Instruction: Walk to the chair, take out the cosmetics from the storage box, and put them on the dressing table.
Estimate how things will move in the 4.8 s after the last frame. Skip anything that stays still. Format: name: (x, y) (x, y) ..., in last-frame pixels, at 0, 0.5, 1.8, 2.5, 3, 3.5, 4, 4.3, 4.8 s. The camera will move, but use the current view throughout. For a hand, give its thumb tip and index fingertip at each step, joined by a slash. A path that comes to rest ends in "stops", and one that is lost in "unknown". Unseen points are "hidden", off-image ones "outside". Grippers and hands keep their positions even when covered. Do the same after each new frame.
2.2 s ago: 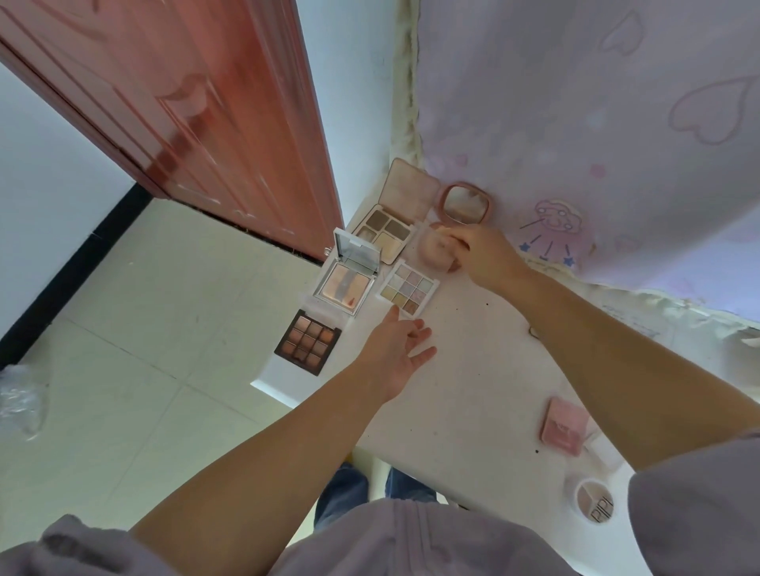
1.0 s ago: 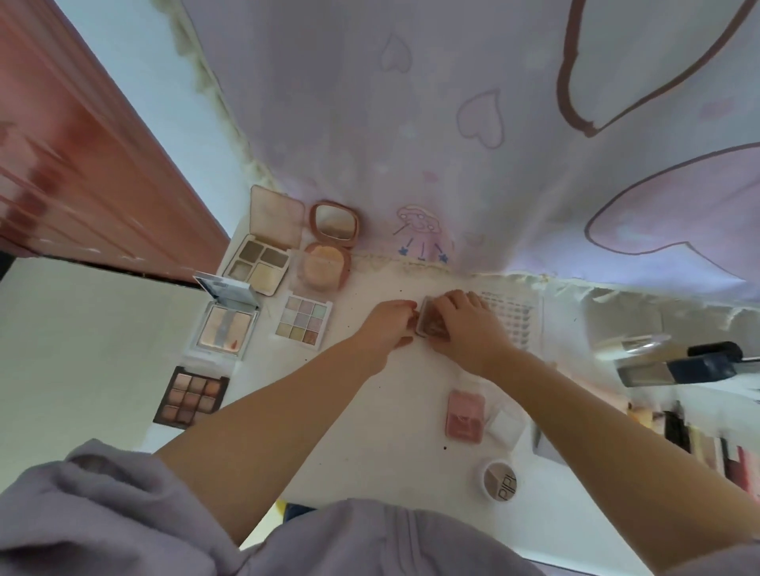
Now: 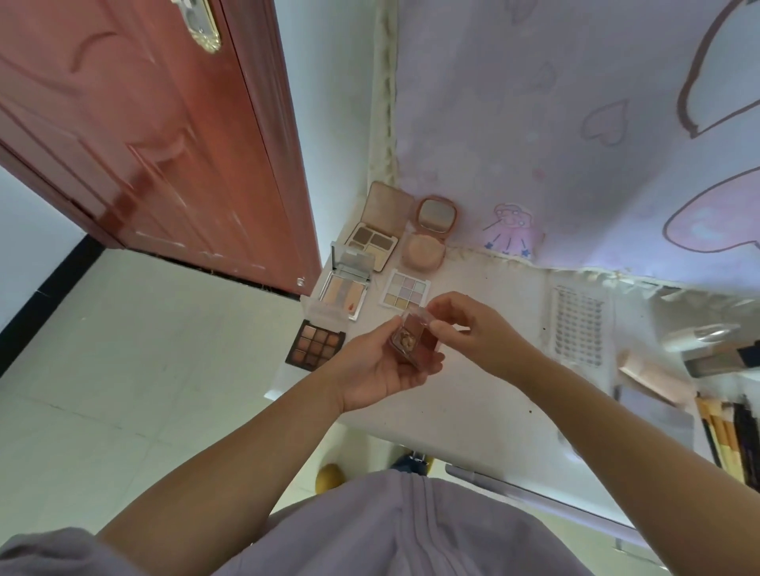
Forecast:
small red-brown four-pan eyeshadow palette: (413, 342) (390, 361) (356, 360) stops
pink two-tone blush compact: hidden hidden (535, 379) (442, 340) (455, 334) (462, 263) (455, 262) stops
small white square compact: (583, 400) (583, 400) (583, 400) (583, 400) (583, 400) (583, 400) (583, 400) (583, 400) (555, 381)
left hand: (409, 313)/(438, 329) (371, 357)/(393, 366) (525, 366)/(544, 369) (434, 316)/(458, 333) (441, 319)/(469, 334) (456, 265)/(462, 263) (484, 300)/(492, 300) (560, 382)/(560, 386) (523, 356)/(537, 374)
right hand: (425, 326)/(421, 316) (423, 322)/(418, 321) (536, 395)/(539, 369) (457, 327)/(454, 319) (482, 304)/(476, 304) (477, 240)/(476, 244) (528, 274)/(521, 270) (582, 404)/(581, 388) (541, 388)/(548, 374)

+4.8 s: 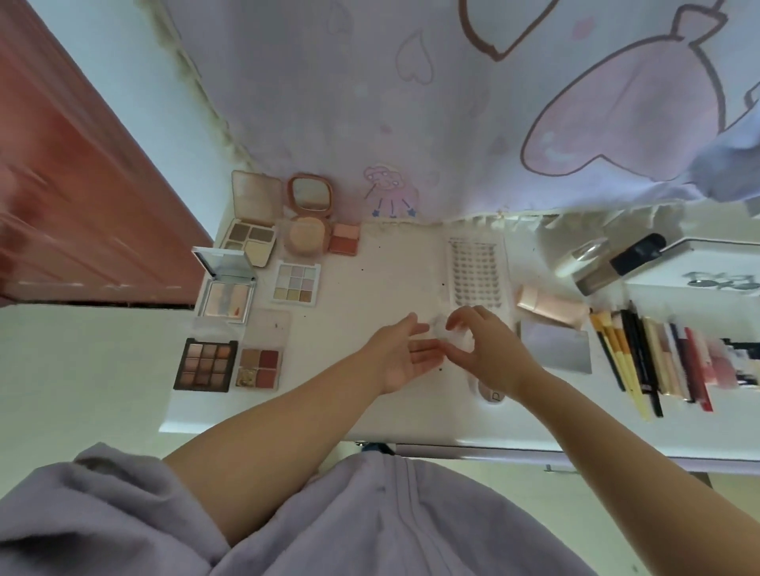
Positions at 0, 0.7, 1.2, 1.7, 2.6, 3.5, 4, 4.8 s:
small white square compact: (451, 334) (322, 356) (299, 364) stops
round three-shade concealer pot: (490, 392) hidden hidden (480, 387) (380, 319) (384, 236) (377, 235) (377, 235)
round clear lid with black lettering: (494, 394) hidden hidden (484, 387) (387, 316) (407, 235) stops
clear false eyelash box: (476, 274) (476, 274) (476, 274) (476, 274) (476, 274) (476, 274) (474, 266) (407, 296)
left hand: (417, 318)/(434, 332) (290, 361)/(313, 362) (289, 373)/(301, 373) (456, 385)/(463, 385) (400, 335)/(388, 315) (386, 249)/(373, 222) (450, 273)/(439, 264) (406, 298)/(401, 267)
right hand: (439, 344)/(445, 328) (328, 315)/(321, 325) (329, 311)/(325, 303) (471, 392)/(489, 372) (381, 328)/(385, 321) (408, 248)/(416, 223) (496, 247)/(500, 235) (411, 275)/(390, 270)

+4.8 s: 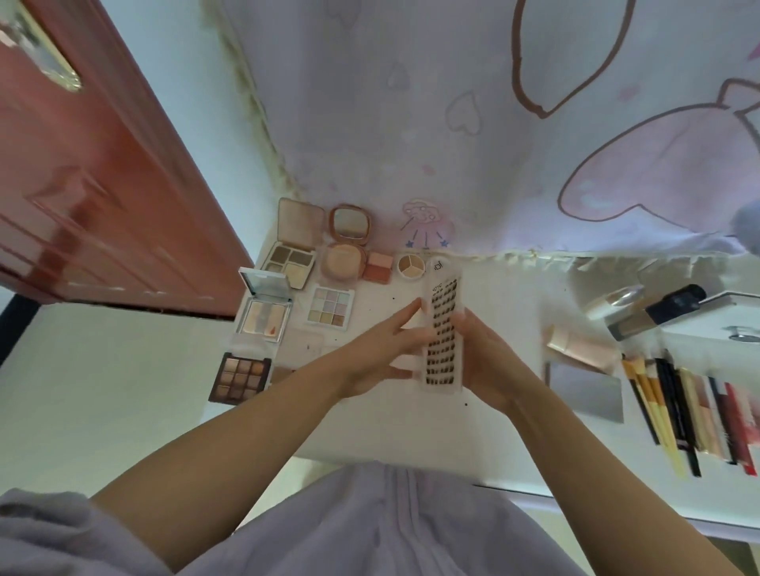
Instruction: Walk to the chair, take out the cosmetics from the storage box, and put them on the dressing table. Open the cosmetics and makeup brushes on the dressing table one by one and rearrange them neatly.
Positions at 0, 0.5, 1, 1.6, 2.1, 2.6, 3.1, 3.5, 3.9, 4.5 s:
clear false eyelash box: (442, 331) (414, 335) (411, 328) (411, 319) stops
silver rectangular powder compact: (585, 392) (585, 392) (585, 392) (585, 392) (574, 388) (531, 371) (466, 394) (459, 419) (466, 414) (427, 404)
left hand: (441, 333)/(435, 301) (334, 300)/(342, 297) (327, 303)/(314, 283) (404, 325)/(411, 298) (536, 380)/(530, 357) (522, 349)/(545, 369) (464, 391)/(459, 351) (452, 392)/(457, 366) (458, 392)/(464, 367) (393, 419)/(408, 407)
right hand: (447, 312)/(424, 303) (447, 334)/(435, 321) (441, 328)/(442, 314) (492, 349)/(491, 334) (571, 403)/(567, 377) (551, 393)/(538, 366) (451, 376)/(462, 366) (442, 403)/(447, 376) (452, 411)/(458, 381) (445, 363)/(453, 371)

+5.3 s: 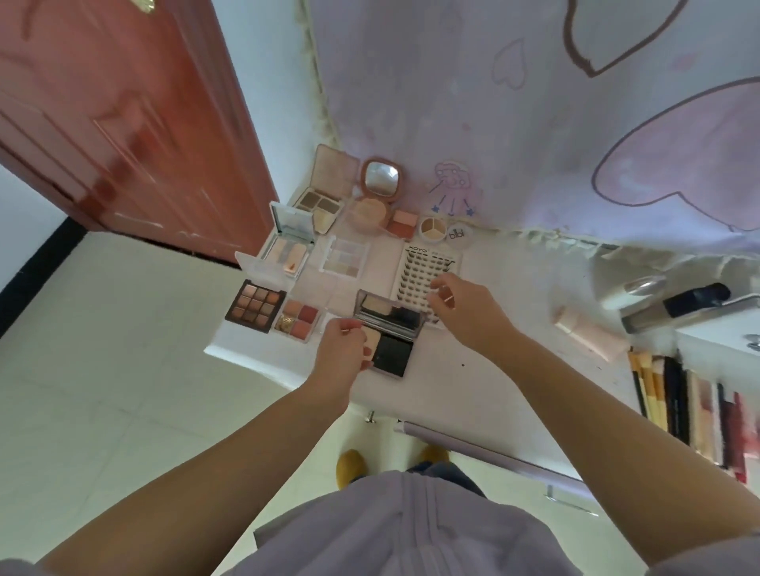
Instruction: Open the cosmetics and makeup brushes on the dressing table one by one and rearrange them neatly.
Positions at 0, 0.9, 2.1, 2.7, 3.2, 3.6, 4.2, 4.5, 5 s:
silver rectangular powder compact: (386, 340) (383, 315) stops
peach cosmetic tube: (593, 335) (563, 310) (512, 254) (503, 256) stops
small peach tube cap: (565, 319) (579, 289) (569, 285) (524, 250) stops
cream-white cosmetic bottle: (620, 295) (620, 295) (620, 295) (620, 295) (606, 286) (594, 278) (571, 288) (565, 320) (570, 301)
shiny rose-gold bottle cap: (646, 285) (646, 285) (646, 285) (646, 285) (634, 273) (624, 264) (617, 287) (624, 301) (646, 290)
left hand: (356, 333)/(363, 322) (573, 321)/(554, 324) (508, 262)/(507, 253) (498, 251)/(484, 255) (606, 300)/(602, 280) (615, 287)/(602, 276) (592, 300)/(580, 273) (591, 315)/(580, 322) (594, 284)/(595, 320)
right hand: (429, 291)/(428, 286) (571, 295)/(560, 296) (568, 274)/(563, 275) (525, 246)/(525, 248) (636, 277)/(624, 266) (611, 266)/(606, 269) (599, 263)/(597, 298) (607, 310)/(588, 290) (637, 297)/(625, 276)

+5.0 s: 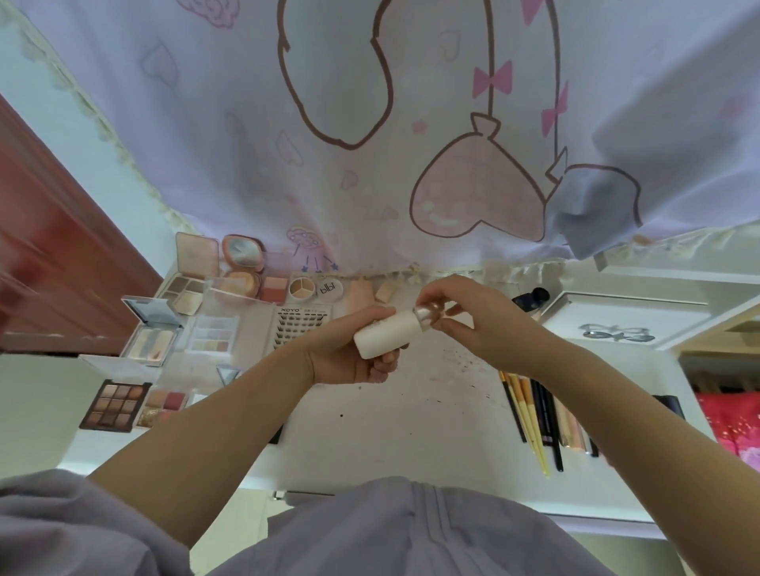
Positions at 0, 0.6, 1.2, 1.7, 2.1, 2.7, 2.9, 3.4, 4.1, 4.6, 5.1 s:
cream-white cosmetic bottle: (387, 335) (404, 331) (390, 297) (394, 285) stops
shiny rose-gold bottle cap: (427, 314) (443, 309) (445, 303) (414, 299) (417, 298) (423, 297) stops
square glass foundation pump bottle: (499, 328) (499, 328) (499, 328) (499, 328) (499, 328) (455, 314) (436, 335) (397, 346) (442, 284) (442, 275) (442, 275)
square black bottle cap: hidden hidden hidden hidden hidden (487, 298) (474, 329) (501, 343) (472, 298) (458, 301) (458, 301)
round beige foundation bottle: hidden hidden hidden hidden hidden hidden hidden hidden (523, 318) (507, 318) (491, 318)
round black cap with applicator wand: (538, 295) (538, 295) (538, 295) (538, 295) (538, 295) (538, 295) (538, 295) (538, 295) (538, 295) (525, 296) (512, 298)
left hand: (398, 316)/(408, 348) (415, 313)/(418, 335) (395, 300)/(388, 292) (398, 295)/(384, 282) (441, 287)/(435, 273) (481, 320)/(468, 316) (461, 349)/(453, 340) (417, 364)/(410, 350) (450, 288)/(440, 279) (467, 290)/(459, 271) (510, 327)/(498, 308)
right hand: (429, 320)/(415, 304) (439, 324)/(426, 303) (445, 308)/(442, 300) (417, 298)/(422, 297) (500, 286)/(484, 277) (475, 298)/(474, 291) (453, 336)/(459, 331) (473, 348)/(491, 354) (472, 301)/(478, 289) (501, 287)/(493, 273) (508, 298)/(502, 300)

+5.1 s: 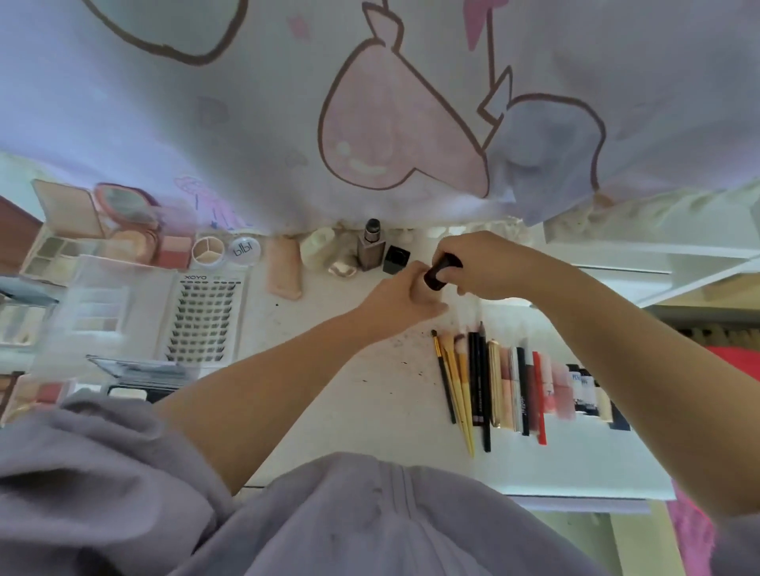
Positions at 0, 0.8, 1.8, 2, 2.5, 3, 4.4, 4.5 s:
round beige foundation bottle: (425, 289) (284, 319) (310, 295) (313, 285) (307, 289) (307, 294) (426, 273) (427, 270)
round black cap with applicator wand: (444, 270) (309, 328) (346, 305) (362, 282) (379, 274) (396, 267) (452, 271) (452, 270)
left hand: (444, 302)/(434, 276) (298, 342)/(303, 331) (323, 322)/(316, 305) (326, 311)/(325, 287) (319, 313)/(322, 281) (319, 317)/(319, 287) (431, 280)/(429, 260) (432, 277)/(430, 257)
right hand: (440, 270)/(435, 270) (312, 303)/(316, 309) (336, 256)/(350, 286) (358, 248)/(369, 269) (376, 234)/(389, 263) (388, 226)/(402, 257) (446, 279)/(449, 272) (446, 278)/(450, 270)

